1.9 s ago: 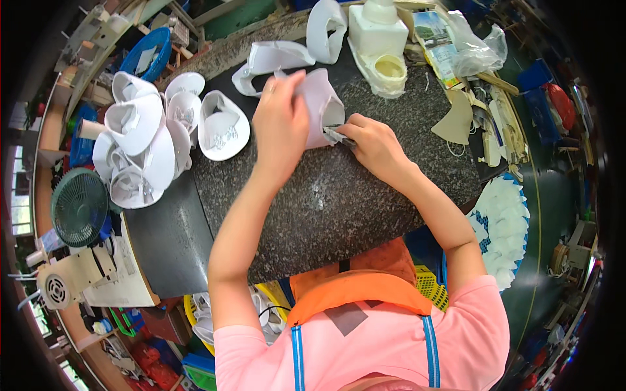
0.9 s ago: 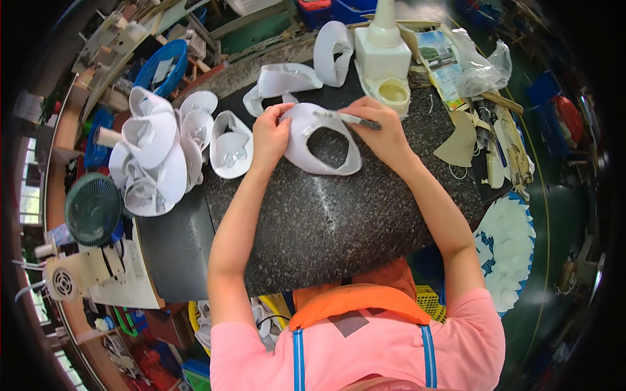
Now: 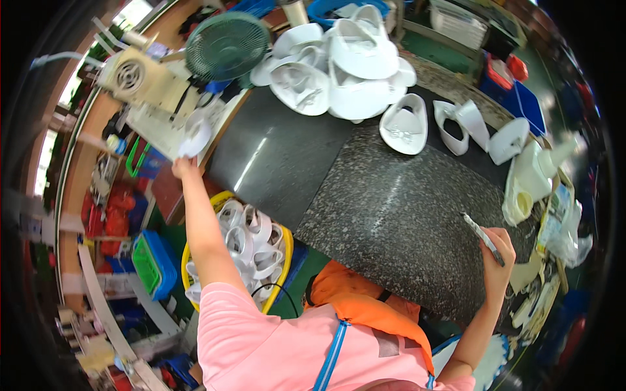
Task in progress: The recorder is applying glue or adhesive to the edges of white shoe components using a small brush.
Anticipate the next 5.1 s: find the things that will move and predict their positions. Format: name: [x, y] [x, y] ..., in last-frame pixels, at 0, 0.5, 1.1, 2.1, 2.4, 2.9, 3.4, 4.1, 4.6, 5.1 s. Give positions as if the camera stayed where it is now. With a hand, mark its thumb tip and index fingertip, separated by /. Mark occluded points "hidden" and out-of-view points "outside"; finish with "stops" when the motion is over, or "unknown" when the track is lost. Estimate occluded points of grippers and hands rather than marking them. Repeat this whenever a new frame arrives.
small glue brush: [483, 239] [479, 239] [491, 228] [513, 182] [542, 208] [530, 228] [436, 209] [460, 221] [451, 225] [459, 214]
white shoe upper: [364, 54] [365, 48] [441, 92] [474, 191] [461, 143] [447, 207] [442, 203] [442, 207] [444, 195] [466, 182]
white shoe upper: hidden hidden [409, 123] [329, 187] stops
left hand: [187, 154]/[180, 152] [391, 63]/[383, 32] [426, 94]/[433, 67] [439, 204]/[455, 202] [425, 162]/[439, 159] [411, 210]/[421, 207] [406, 219]/[415, 213] [408, 219]/[417, 215] [409, 189]/[415, 184] [478, 145]/[482, 139]
right hand: [484, 242]/[486, 231] [479, 246]/[481, 232] [498, 210]/[488, 194] [506, 189]/[510, 198] [541, 203]/[540, 202] [534, 219]/[537, 217] [447, 217]/[443, 203] [460, 225]/[457, 220] [454, 234]/[453, 217] [461, 221]/[459, 209]

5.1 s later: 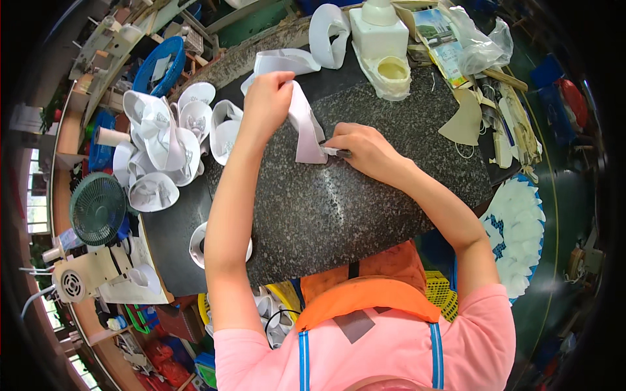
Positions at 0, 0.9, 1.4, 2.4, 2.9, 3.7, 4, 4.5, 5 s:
small glue brush: [335, 152] [319, 126] [369, 144] [409, 62] [418, 74] [320, 150] [339, 159] [358, 137] [320, 155]
white shoe upper: [306, 125] [297, 139] [198, 203] [146, 263] stops
white shoe upper: [217, 245] [217, 245] [217, 245] [222, 234] [321, 152] [317, 153] [320, 154] [284, 164] [285, 129]
left hand: [287, 85]/[289, 73] [264, 125]/[266, 112] [183, 213]/[171, 200] [218, 239]/[219, 229] [317, 189]/[324, 173] [314, 201]/[313, 192] [314, 200]/[314, 191] [259, 189]/[260, 182] [264, 112]/[270, 107]
right hand: [344, 155]/[330, 148] [326, 133]/[313, 117] [386, 150]/[355, 129] [413, 60]/[418, 53] [417, 73]/[414, 57] [332, 153]/[315, 145] [350, 159]/[337, 157] [356, 147]/[345, 133] [328, 155]/[319, 152]

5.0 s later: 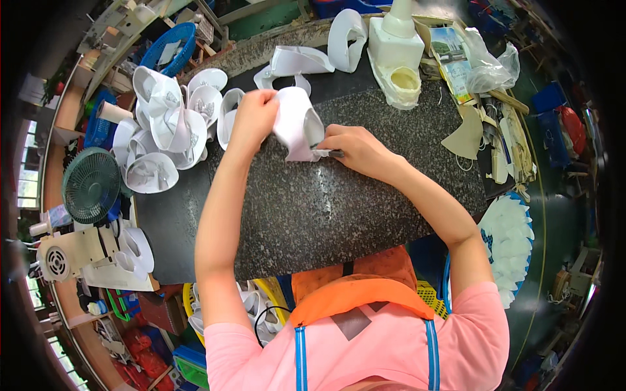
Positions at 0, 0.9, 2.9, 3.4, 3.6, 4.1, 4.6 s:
small glue brush: [328, 152] [308, 143] [421, 80] [305, 148] [305, 151] [286, 156] [320, 151]
white shoe upper: [297, 123] [296, 126] [144, 249] stops
white shoe upper: [152, 173] [152, 173] [317, 144] [306, 154] [303, 157] stops
left hand: [278, 104]/[283, 100] [262, 123]/[264, 116] [307, 175]/[314, 162] [300, 194]/[303, 182] stops
right hand: [335, 153]/[327, 150] [325, 147]/[303, 132] [423, 83]/[423, 72] [317, 148]/[304, 137] [316, 153]/[301, 147] [284, 156]/[294, 148] [327, 155]/[323, 143]

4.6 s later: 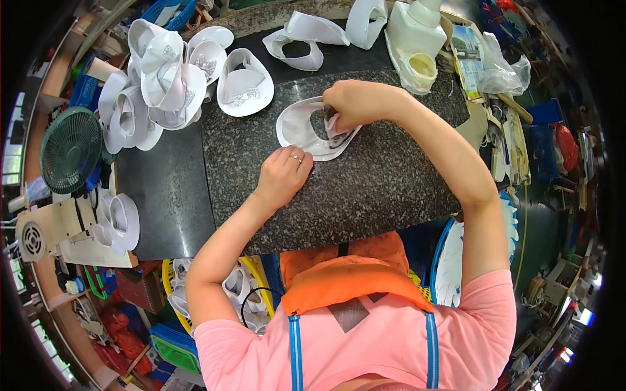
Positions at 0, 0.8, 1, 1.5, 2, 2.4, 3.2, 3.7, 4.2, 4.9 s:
small glue brush: [332, 122] [329, 124] [333, 112] [328, 100] [338, 88] [402, 88] [422, 121] [430, 64] [432, 89] [307, 132]
white shoe upper: [315, 128] [295, 121] [296, 120] [304, 84] [301, 82] [276, 109] [101, 223] [104, 228] stops
white shoe upper: [245, 83] [245, 83] [245, 83] [245, 83] [245, 83] [245, 83] [245, 83] [241, 79] [312, 129] [299, 138]
left hand: [304, 167]/[308, 156] [267, 130]/[268, 117] [269, 126]/[270, 113] [298, 65]/[297, 66] [291, 66]/[298, 58] [244, 108]/[250, 94] [100, 227]/[92, 226] [248, 101]/[244, 79] [304, 172]/[307, 159] [300, 184]/[301, 170]
right hand: [339, 127]/[335, 114] [345, 124]/[330, 111] [350, 122]/[335, 107] [341, 110]/[330, 98] [345, 94]/[336, 77] [398, 97]/[402, 83] [420, 121]/[416, 109] [430, 62]/[436, 56] [430, 83]/[425, 75] [318, 134]/[305, 122]

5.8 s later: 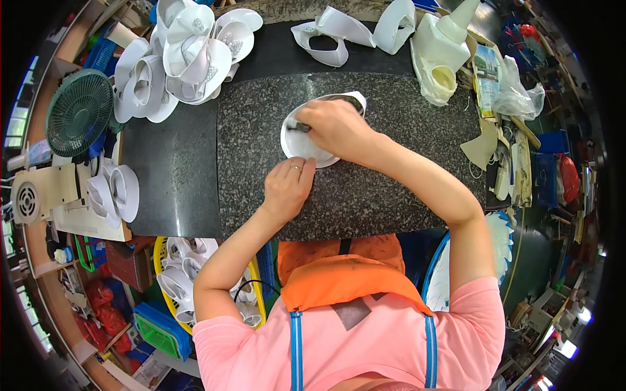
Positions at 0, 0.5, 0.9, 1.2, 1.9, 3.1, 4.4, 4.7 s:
small glue brush: [299, 127] [347, 130] [335, 152] [333, 125] [365, 83] [394, 131] [444, 77] [448, 76]
white shoe upper: [318, 131] [320, 130] [308, 130] [318, 99] [327, 70] [101, 216] hidden hidden
white shoe upper: [395, 25] [395, 25] [395, 25] [395, 25] [395, 25] [395, 25] [393, 24] [379, 50]
left hand: [308, 175]/[310, 162] [314, 170]/[319, 159] [272, 136]/[275, 123] [286, 84]/[292, 67] [308, 42]/[321, 33] [111, 233]/[108, 233] [396, 18]/[385, 13] [365, 43]/[367, 24]
right hand: [303, 132]/[306, 125] [357, 130]/[359, 125] [349, 159]/[336, 144] [356, 130]/[340, 118] [382, 85]/[379, 64] [398, 138]/[384, 122] [444, 85]/[453, 78] [382, 75]/[387, 61]

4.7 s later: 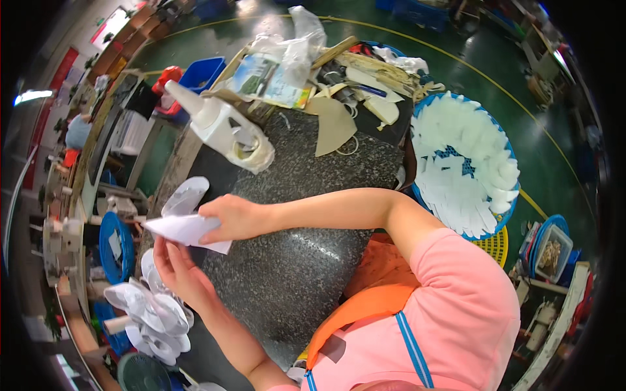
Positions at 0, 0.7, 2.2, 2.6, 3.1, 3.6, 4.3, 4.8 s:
small glue brush: [245, 142] [245, 142] [245, 137] [247, 220] [231, 250] [243, 267] [244, 265] [205, 225]
white shoe upper: [189, 232] [247, 258] [232, 252] [241, 256] [239, 256] [240, 254] [241, 254] [236, 270]
left hand: [181, 242]/[169, 227] [253, 298]/[247, 299] [245, 279]/[243, 272] [260, 287]/[256, 282] [263, 285]/[256, 277] [266, 286]/[260, 279] [267, 286]/[260, 279] [248, 303]/[243, 299]
right hand: [207, 239]/[204, 220] [227, 213]/[228, 238] [239, 135]/[246, 118] [246, 213]/[244, 211] [243, 244]/[226, 246] [253, 258]/[240, 264] [249, 255]/[242, 262] [213, 224]/[219, 216]

